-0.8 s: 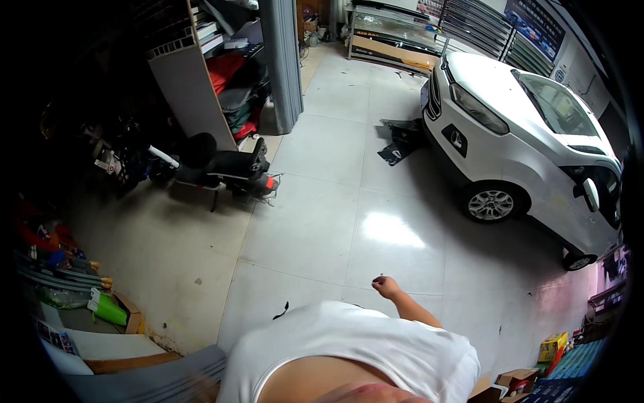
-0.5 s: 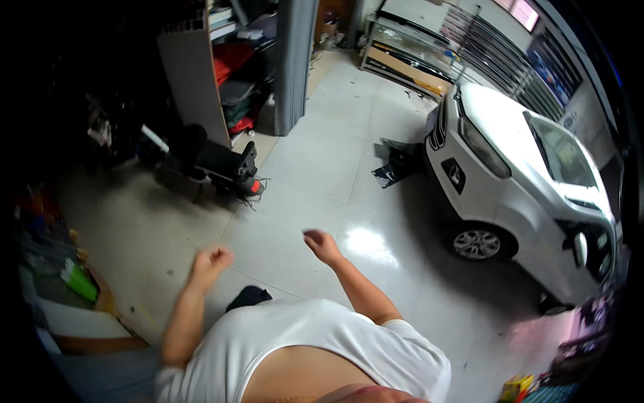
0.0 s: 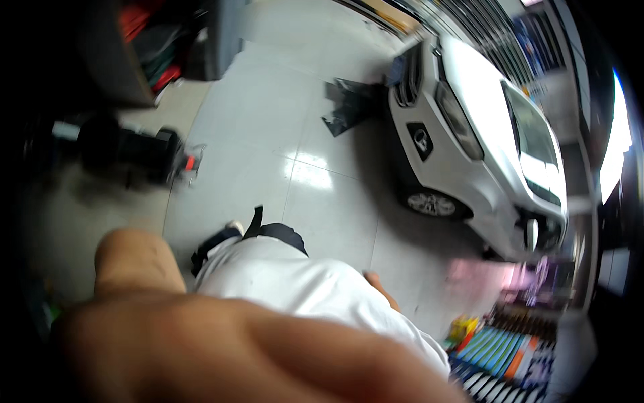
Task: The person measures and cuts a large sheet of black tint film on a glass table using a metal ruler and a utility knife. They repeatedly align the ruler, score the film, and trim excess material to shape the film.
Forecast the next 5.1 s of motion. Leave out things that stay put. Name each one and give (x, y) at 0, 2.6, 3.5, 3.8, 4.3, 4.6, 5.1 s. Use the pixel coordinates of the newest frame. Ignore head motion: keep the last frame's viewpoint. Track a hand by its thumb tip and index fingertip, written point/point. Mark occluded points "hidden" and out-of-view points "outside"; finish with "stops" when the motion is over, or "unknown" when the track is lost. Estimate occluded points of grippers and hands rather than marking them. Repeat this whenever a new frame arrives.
left hand: outside/(321, 386) outside (444, 3)/(443, 2) (450, 12)/(450, 9) (450, 13)/(448, 10) (455, 14)/(454, 12) (442, 1)/outside
right hand: (362, 277)/(361, 275) outside (458, 26)/(458, 27) (464, 41)/(464, 42) (465, 26)/(464, 26) (465, 31)/(464, 31) (460, 25)/(459, 26)

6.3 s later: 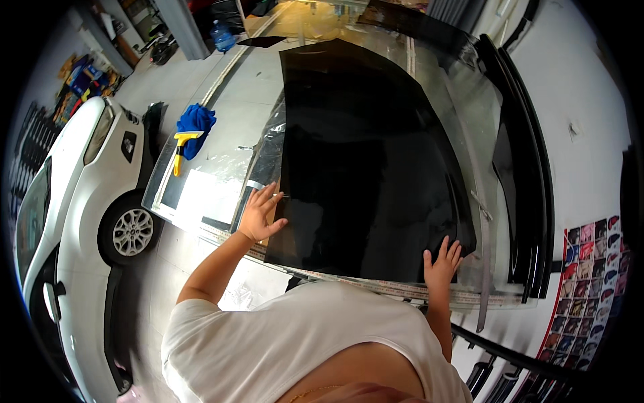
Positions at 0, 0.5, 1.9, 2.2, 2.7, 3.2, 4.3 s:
large black tint film sheet: (362, 166) (368, 175) (373, 170) (358, 167) (391, 175) (348, 158) (348, 170)
slim silver utility knife: (481, 207) (481, 207) (481, 207) (481, 207) (481, 207) (481, 207) (487, 245)
left hand: (283, 220)/(280, 194) (283, 239)/(266, 225) (320, 248)/(321, 263) (305, 256)/(301, 258) (345, 262)/(339, 267) (247, 156)/(222, 148) (315, 226)/(300, 196)
right hand: (428, 252)/(447, 237) (456, 254)/(468, 242) (481, 233)/(469, 234) (459, 219)/(454, 216) (496, 220)/(492, 214) (377, 265)/(378, 261) (488, 257)/(490, 249)

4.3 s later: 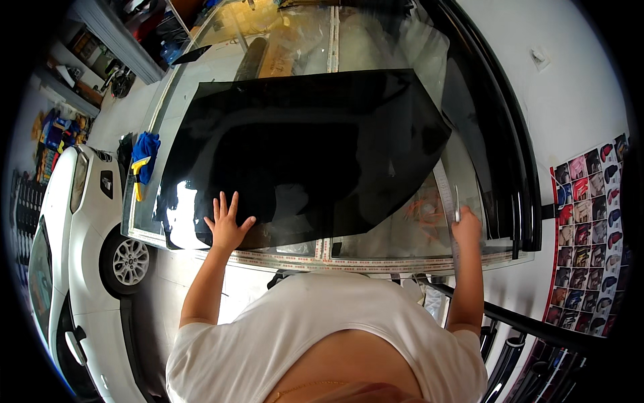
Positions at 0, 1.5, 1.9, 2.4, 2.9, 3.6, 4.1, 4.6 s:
large black tint film sheet: (297, 156) (314, 158) stops
long metal ruler: (441, 171) (433, 134) (394, 143) stops
slim silver utility knife: (457, 207) (460, 257) (380, 280) (378, 290) (388, 287) (388, 285) (388, 285) (390, 280)
left hand: (254, 219)/(236, 194) (282, 207)/(279, 182) (372, 103)/(380, 94) (397, 80)/(400, 79) (398, 80)/(404, 76) (398, 79)/(404, 73) stops
right hand: (458, 220)/(460, 211) (445, 255)/(459, 253) (366, 274)/(381, 278) (364, 286)/(379, 293) (381, 279)/(382, 295) (381, 276)/(383, 296) (379, 276)/(382, 294) (382, 270)/(384, 289)

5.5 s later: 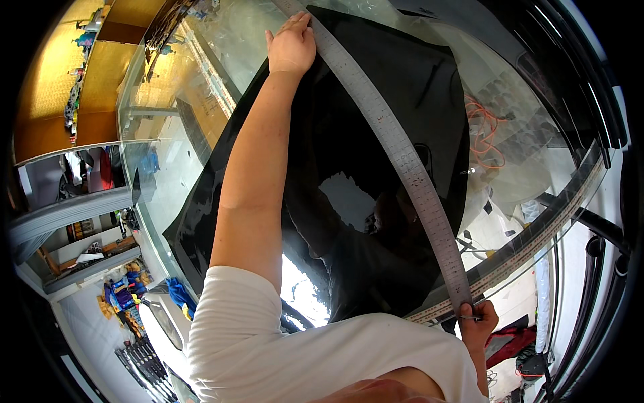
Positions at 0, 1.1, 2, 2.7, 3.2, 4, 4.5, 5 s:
long metal ruler: (392, 139) (387, 128) (394, 137) (401, 148) (396, 137) (383, 115) (388, 114) (389, 114)
slim silver utility knife: (472, 317) (481, 308) (481, 304) (500, 274) (473, 210) (326, 12) (319, 14) (321, 14)
right hand: (462, 305)/(471, 314) (468, 307)/(480, 316) (464, 303)/(472, 299) (493, 295)/(488, 291) (476, 234)/(467, 236) (336, 16)/(332, 7) (333, 21)/(324, 7) (339, 28)/(331, 13)

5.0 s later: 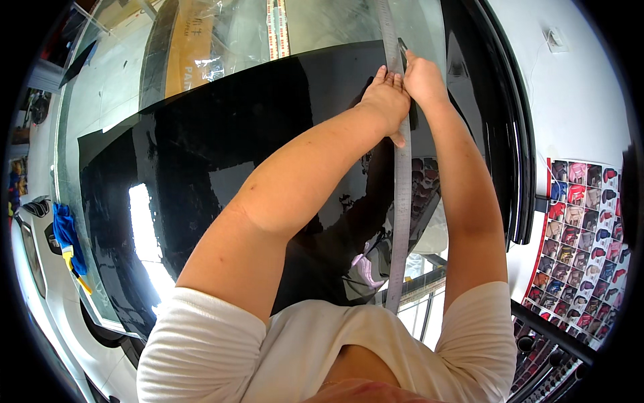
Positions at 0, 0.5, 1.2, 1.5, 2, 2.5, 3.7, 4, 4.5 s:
long metal ruler: (402, 151) (401, 156) (395, 167) (389, 169) (389, 171) (393, 181) (437, 246) (509, 218) (305, 332)
slim silver utility knife: (404, 48) (408, 81) (410, 250) (452, 196) (445, 215) hidden (436, 342) (482, 302) (470, 192)
triangular black film offcut: hidden hidden (424, 152) (427, 149) (430, 170) (426, 291) hidden hidden hidden
left hand: (395, 140)/(403, 82) (394, 138)/(397, 81) (390, 132)/(403, 83) (387, 130)/(408, 88) (390, 133)/(413, 95) (390, 135)/(412, 72) (429, 185)/(434, 198) (524, 124)/(525, 133) (159, 389)/(156, 379)
right hand: (408, 68)/(408, 53) (417, 99)/(413, 82) (420, 273)/(421, 247) (441, 199)/(444, 198) (428, 222)/(423, 231) (426, 341)/(427, 339) (410, 355)/(431, 331) (467, 304)/(484, 290) (465, 200)/(462, 188)

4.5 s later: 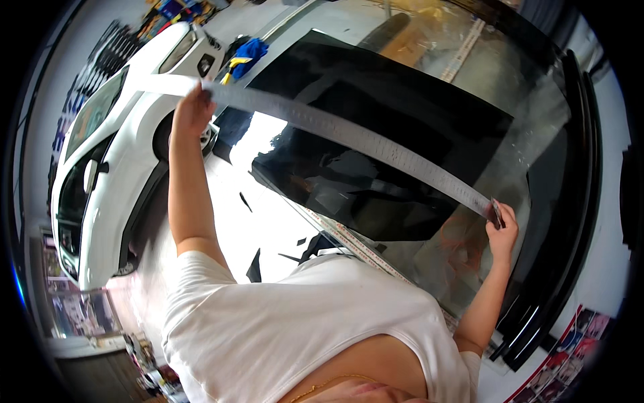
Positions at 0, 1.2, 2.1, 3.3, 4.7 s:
long metal ruler: (327, 125) (375, 163) (366, 168) (367, 172) (334, 171)
slim silver utility knife: (497, 214) (473, 174) (467, 180) (465, 182) (476, 189)
left hand: (210, 84)/(217, 82) (246, 151)/(250, 149) (241, 158)/(244, 157) (254, 165)/(253, 167) (257, 169)/(255, 170)
right hand: (490, 222)/(492, 200) (467, 181)/(474, 170) (459, 183)/(467, 173) (459, 186)/(466, 174) (467, 190)/(472, 178)

